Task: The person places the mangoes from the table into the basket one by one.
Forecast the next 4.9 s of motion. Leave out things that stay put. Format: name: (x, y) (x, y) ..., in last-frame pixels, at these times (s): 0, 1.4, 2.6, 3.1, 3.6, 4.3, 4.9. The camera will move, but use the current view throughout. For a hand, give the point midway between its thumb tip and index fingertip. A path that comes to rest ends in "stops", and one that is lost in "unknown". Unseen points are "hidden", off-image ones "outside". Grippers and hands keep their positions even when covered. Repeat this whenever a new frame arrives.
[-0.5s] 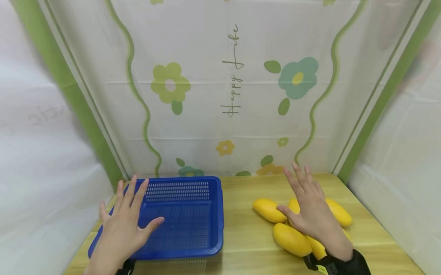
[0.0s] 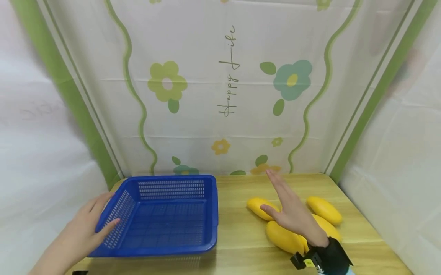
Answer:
blue plastic basket: (163, 215) (160, 217) (184, 231) (197, 233) (204, 237) stops
right hand: (264, 191) (215, 221) (245, 242) (259, 248) (270, 251) (300, 219) (325, 207)

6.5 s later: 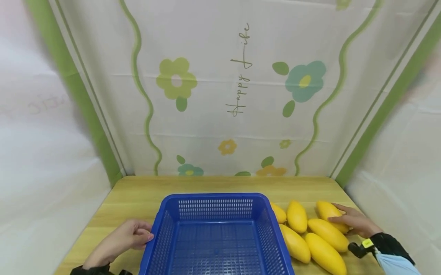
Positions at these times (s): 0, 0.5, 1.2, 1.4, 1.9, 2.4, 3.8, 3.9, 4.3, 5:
yellow mango: (332, 216) (341, 217) (336, 212) (337, 211) (334, 209) (328, 207) (314, 207) (312, 207) (304, 204) (304, 203)
right hand: (334, 213) (341, 210) (341, 208) (341, 207) (338, 206) (333, 204) (316, 204) (313, 203) (307, 201) (307, 200)

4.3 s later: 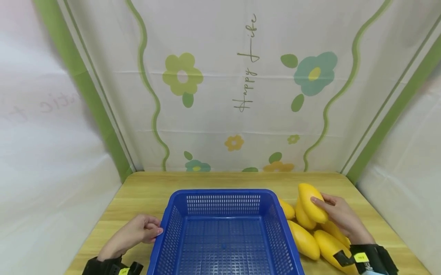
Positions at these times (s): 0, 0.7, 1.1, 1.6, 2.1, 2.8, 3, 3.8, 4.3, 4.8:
yellow mango: (313, 203) (313, 202) (309, 202) (301, 204) (293, 203) (284, 201) (282, 202) (268, 204) (262, 210) (254, 223)
right hand: (316, 198) (317, 197) (312, 197) (304, 196) (296, 195) (284, 196) (281, 196) (267, 198) (261, 204) (252, 217)

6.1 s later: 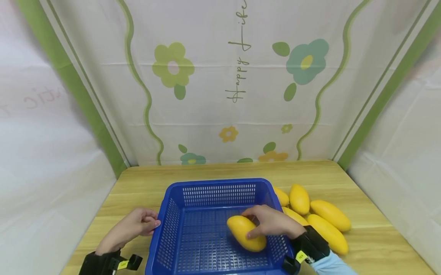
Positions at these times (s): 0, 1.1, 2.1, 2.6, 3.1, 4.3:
yellow mango: (247, 233) (248, 244) (253, 248) stops
right hand: (242, 231) (243, 243) (244, 242) (243, 238) (247, 217) (259, 198)

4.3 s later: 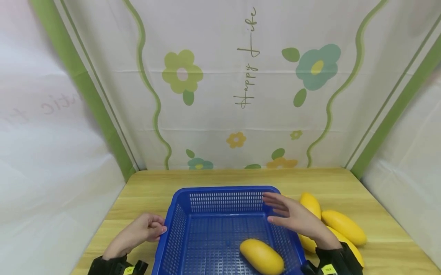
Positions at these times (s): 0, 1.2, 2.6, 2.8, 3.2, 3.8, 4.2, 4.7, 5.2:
yellow mango: (344, 228) (344, 228) (344, 228) (344, 228) (344, 228) (344, 228) (344, 228) (345, 229) (345, 218)
right hand: (267, 207) (292, 196) (321, 200) (328, 202) (334, 207) (342, 215) (343, 219) (343, 222) (347, 210)

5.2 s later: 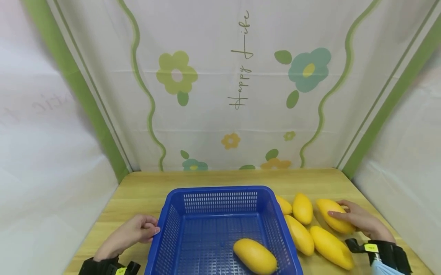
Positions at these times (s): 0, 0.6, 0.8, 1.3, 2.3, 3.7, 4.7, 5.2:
yellow mango: (336, 216) (326, 204) (322, 203) (314, 202) (300, 202) (286, 206) (276, 211) (271, 212)
right hand: (337, 208) (325, 197) (321, 195) (313, 193) (299, 192) (283, 197) (272, 202) (265, 203)

